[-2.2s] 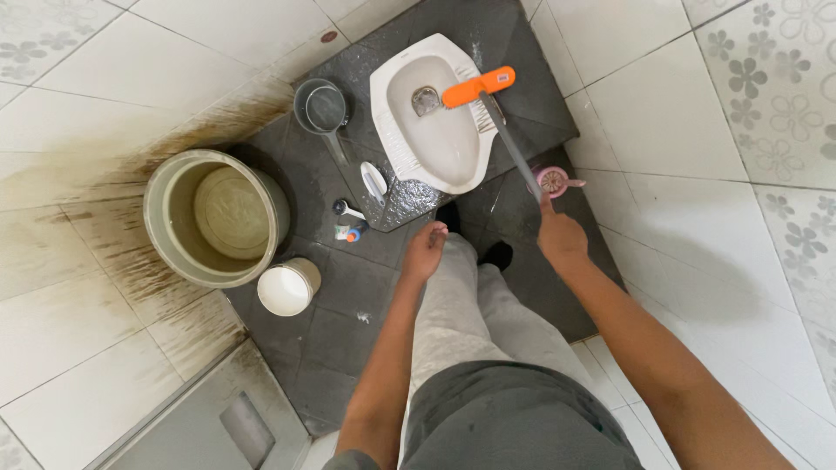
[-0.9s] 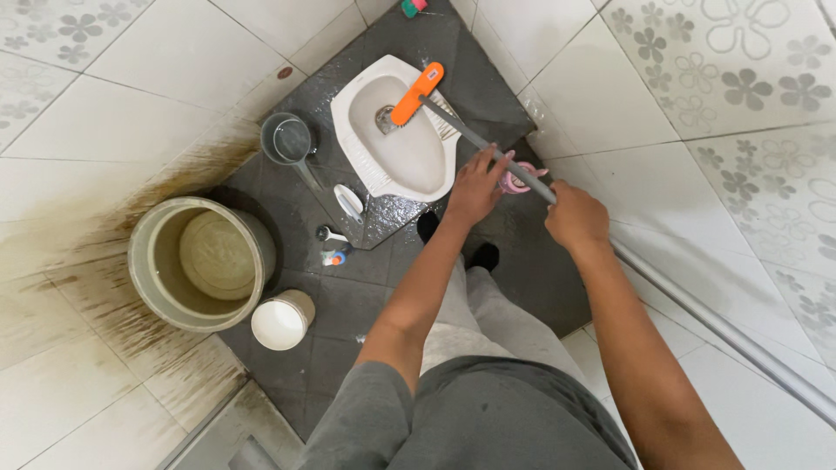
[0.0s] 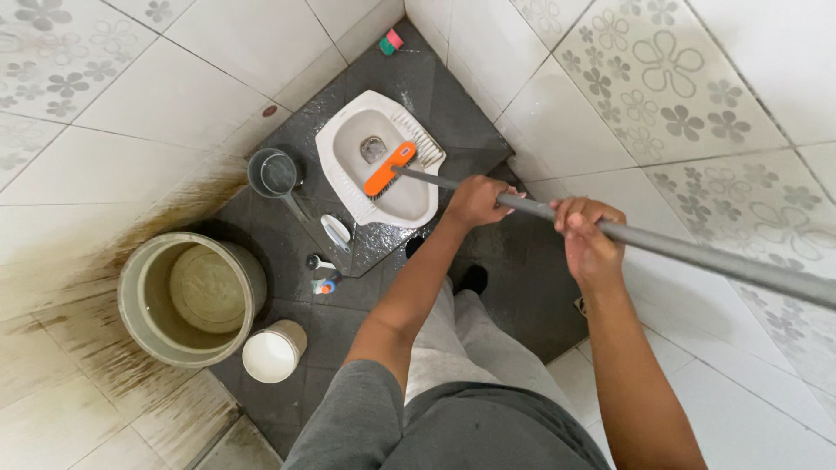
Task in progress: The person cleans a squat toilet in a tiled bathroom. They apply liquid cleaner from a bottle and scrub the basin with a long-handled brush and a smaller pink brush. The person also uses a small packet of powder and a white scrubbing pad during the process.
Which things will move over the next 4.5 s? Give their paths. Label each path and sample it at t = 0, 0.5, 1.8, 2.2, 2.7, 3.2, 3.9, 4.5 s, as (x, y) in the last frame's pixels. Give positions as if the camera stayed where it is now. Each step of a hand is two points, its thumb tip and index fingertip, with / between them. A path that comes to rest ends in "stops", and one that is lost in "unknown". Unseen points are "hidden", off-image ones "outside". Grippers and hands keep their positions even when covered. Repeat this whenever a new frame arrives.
long-handled brush with orange head: (391, 168) (426, 112) (395, 113) (412, 133) (394, 114) (414, 124) (408, 115) (414, 152)
left hand: (520, 203)/(508, 199) (518, 191)/(507, 181) (501, 187)/(486, 196) (514, 209)/(514, 205) (483, 177)/(469, 183) (501, 211)/(491, 209) (500, 203)/(497, 198) (515, 226)/(506, 224)
right hand: (571, 217)/(579, 234) (528, 205)/(539, 230) (504, 240)/(524, 259) (526, 243)/(548, 266) (484, 221)/(507, 240) (502, 262)/(530, 279) (508, 253)/(539, 271) (530, 281)/(557, 299)

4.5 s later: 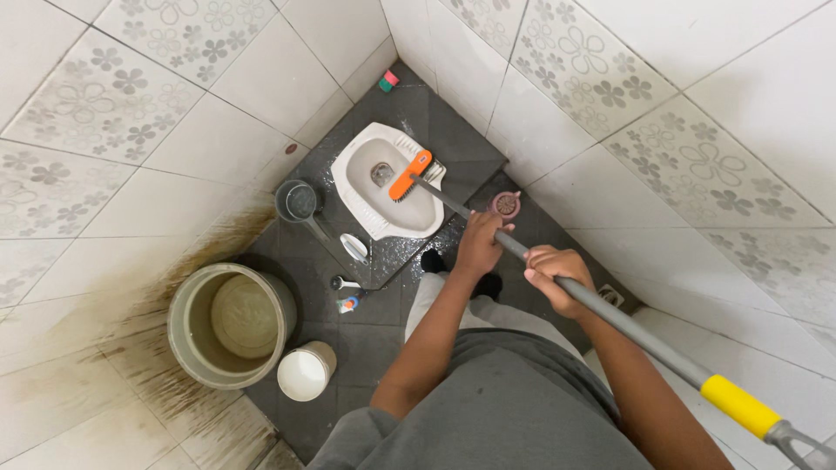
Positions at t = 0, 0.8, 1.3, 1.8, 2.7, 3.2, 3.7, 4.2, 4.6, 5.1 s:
long-handled brush with orange head: (410, 175) (424, 160) (431, 163) (391, 128) (427, 195) (444, 246) (514, 274) (520, 268) (518, 263) (515, 274)
left hand: (510, 230)/(501, 229) (512, 223)/(511, 213) (531, 225)/(519, 225) (479, 189)/(467, 192) (528, 208)/(517, 199) (513, 254)/(510, 233) (462, 286)/(466, 276) (438, 289)/(442, 281) (442, 288)/(446, 280) (447, 310)/(446, 301)
right hand: (529, 272)/(555, 285) (533, 253)/(551, 271) (551, 268)/(577, 286) (485, 231)/(508, 244) (573, 180)/(570, 217) (577, 198)/(556, 229) (576, 240)/(579, 249) (620, 259)/(623, 266) (640, 274)/(655, 270) (641, 251)/(653, 253)

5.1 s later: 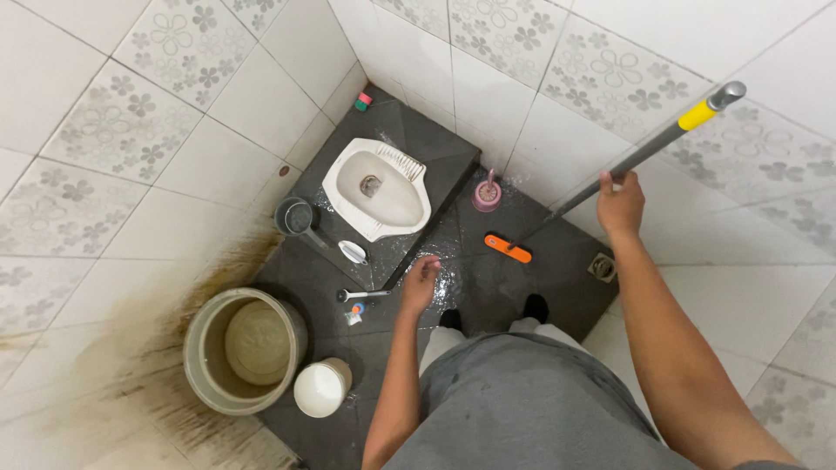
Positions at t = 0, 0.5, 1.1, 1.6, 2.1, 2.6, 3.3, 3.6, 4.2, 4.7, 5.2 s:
blue cleaner bottle with orange label: (357, 309) (357, 309) (357, 309) (357, 309) (357, 309) (357, 309) (362, 333) (356, 366) (306, 384) (303, 413) (347, 424)
orange bottle cap: (355, 311) (355, 311) (355, 311) (355, 311) (355, 311) (355, 311) (337, 346) (312, 380) (186, 449) outside outside
left hand: (437, 265)/(436, 259) (470, 268)/(467, 263) (438, 292)/(434, 286) (388, 368)/(389, 362) (363, 408)/(365, 404) (379, 364)/(378, 362) (381, 364)/(374, 362) (370, 363)/(352, 362) (325, 375)/(311, 378) (327, 415)/(306, 407) (374, 439)/(365, 420)
right hand: (604, 172)/(616, 174) (546, 223)/(550, 213) (521, 219)/(522, 215) (446, 289)/(445, 278) (385, 335)/(384, 330) (364, 319)/(358, 310) (371, 328)/(365, 321) (357, 362)/(355, 354) (283, 373)/(308, 359) (300, 408)/(256, 409) (242, 400)/(258, 408)

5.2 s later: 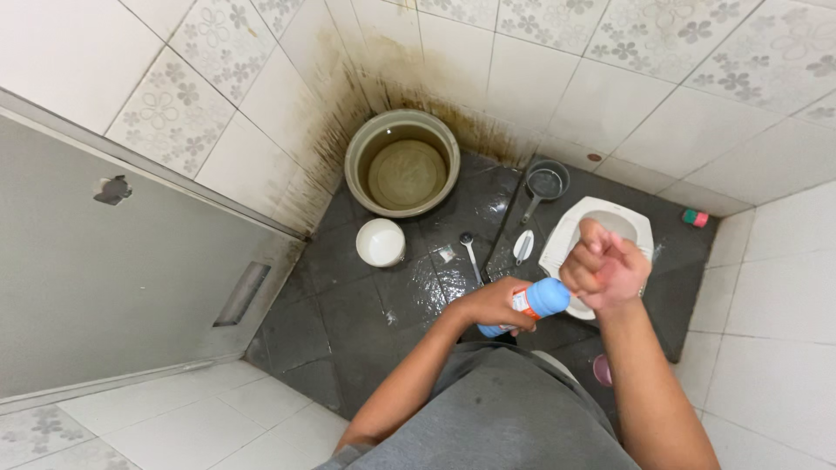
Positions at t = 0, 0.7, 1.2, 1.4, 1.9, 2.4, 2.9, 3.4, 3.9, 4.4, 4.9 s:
blue cleaner bottle with orange label: (533, 304) (485, 292) (530, 313) (534, 311) (513, 308) (552, 318) (619, 357) (609, 371) (595, 385) (562, 342) (583, 339)
orange bottle cap: (547, 294) (542, 344) (514, 314) (504, 303) (501, 295) (536, 292) (507, 284) (506, 293) (501, 293) (485, 292) (484, 291)
left hand: (531, 332)/(534, 317) (468, 271)/(480, 271) (496, 299)/(498, 293) (487, 295)/(496, 289) (489, 283)/(502, 289) (551, 293)/(549, 292) (536, 281)/(551, 285) (537, 287)/(550, 291) (531, 283)/(547, 287) (507, 281)/(520, 281) (507, 282)/(510, 289)
right hand: (619, 237)/(608, 250) (526, 305)/(520, 307) (512, 288)/(520, 287) (510, 294)/(515, 281) (512, 295)/(504, 279) (585, 314)/(576, 282) (640, 324)/(642, 342) (622, 337)/(625, 355) (594, 350)/(605, 367) (561, 312)/(570, 328) (583, 303)/(589, 325)

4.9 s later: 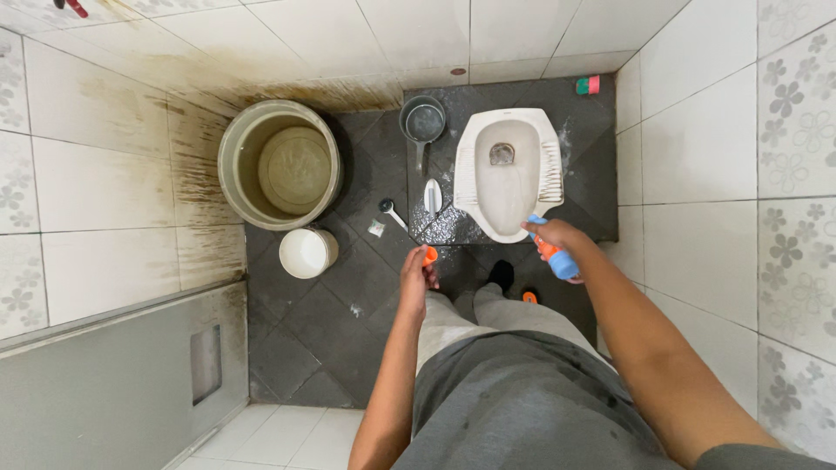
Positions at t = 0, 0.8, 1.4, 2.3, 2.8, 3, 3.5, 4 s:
blue cleaner bottle with orange label: (553, 249) (609, 255) (611, 233) (514, 243) (561, 202) (583, 214) (574, 262) (476, 281)
orange bottle cap: (430, 255) (440, 222) (449, 202) (418, 233) (440, 233) (449, 237) (425, 244) (376, 267)
left hand: (423, 248)/(432, 252) (436, 212)/(444, 222) (446, 192)/(451, 203) (413, 225)/(423, 235) (434, 226)/(443, 233) (443, 226)/(450, 236) (419, 236)/(427, 245) (369, 260)/(378, 270)
right hand: (521, 225)/(537, 242) (593, 216)/(597, 237) (602, 196)/(603, 220) (482, 219)/(502, 228) (542, 165)/(549, 188) (567, 176)/(570, 201) (556, 223)/(560, 244) (454, 252)/(465, 272)

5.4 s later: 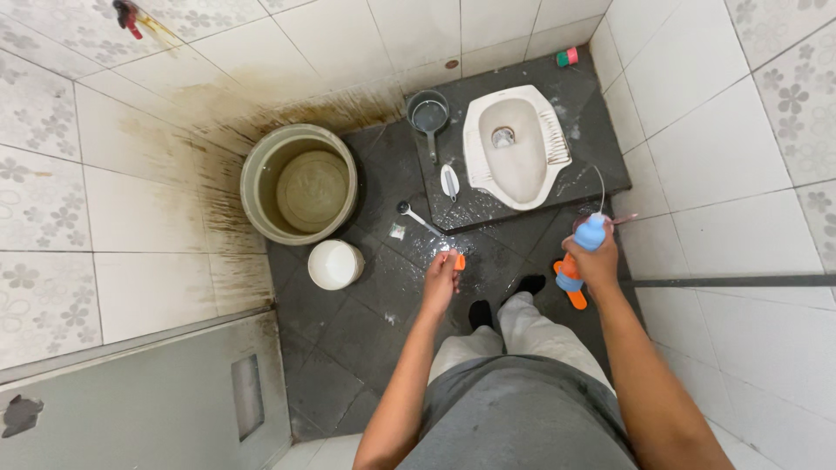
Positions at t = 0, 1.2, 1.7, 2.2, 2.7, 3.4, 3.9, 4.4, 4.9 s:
blue cleaner bottle with orange label: (583, 248) (464, 240) (475, 241) (479, 238) (479, 241) (475, 243) (479, 247) (505, 196) (412, 89)
orange bottle cap: (458, 262) (428, 242) (439, 243) (446, 233) (446, 233) (445, 246) (452, 249) (444, 194) (358, 110)
left hand: (454, 253)/(460, 260) (436, 245)/(428, 232) (444, 243)/(445, 223) (439, 234)/(436, 216) (435, 241)/(431, 220) (448, 256)/(448, 246) (453, 247)/(450, 240) (455, 181)/(450, 190) (341, 87)/(355, 103)
right hand: (564, 243)/(581, 226) (465, 259)/(456, 231) (474, 266)/(460, 236) (472, 262)/(464, 229) (471, 265)/(465, 233) (477, 267)/(467, 234) (485, 269)/(473, 241) (479, 221)/(468, 195) (429, 58)/(440, 80)

